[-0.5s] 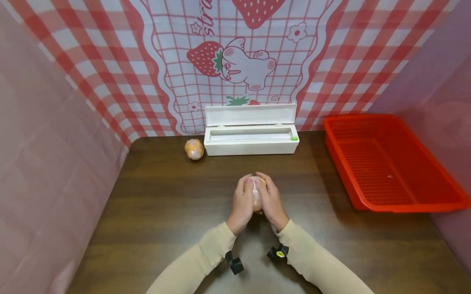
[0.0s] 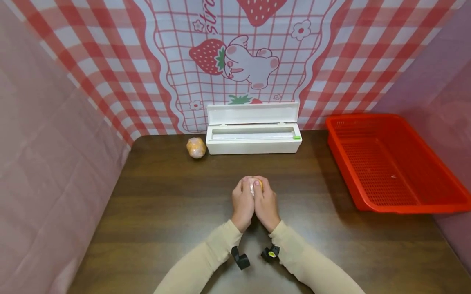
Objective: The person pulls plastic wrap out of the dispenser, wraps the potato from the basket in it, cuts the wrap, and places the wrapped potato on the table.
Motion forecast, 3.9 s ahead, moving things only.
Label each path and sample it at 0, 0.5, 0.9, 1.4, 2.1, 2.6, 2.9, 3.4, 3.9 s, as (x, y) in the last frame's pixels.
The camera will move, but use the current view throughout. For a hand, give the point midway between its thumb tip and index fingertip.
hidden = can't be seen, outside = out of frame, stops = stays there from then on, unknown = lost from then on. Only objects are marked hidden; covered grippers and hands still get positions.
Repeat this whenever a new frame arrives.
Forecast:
plastic-wrapped potato: (254, 190) (256, 192) (257, 189) (208, 175) (174, 154) (173, 152) stops
left hand: (255, 177) (256, 176) (260, 182) (210, 170) (172, 149) unknown
right hand: (259, 179) (264, 177) (267, 174) (275, 176) (270, 180) (270, 181) (270, 182) stops

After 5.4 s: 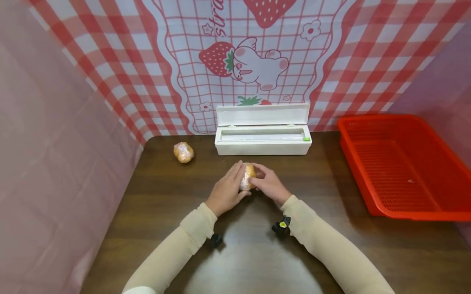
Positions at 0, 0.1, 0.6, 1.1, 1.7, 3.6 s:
plastic-wrapped potato: (247, 176) (244, 174) (199, 154) (204, 147) stops
left hand: (252, 177) (247, 173) (209, 154) (213, 149) (192, 144) (375, 186)
right hand: (254, 171) (254, 170) (267, 175) (266, 179) (309, 143) outside

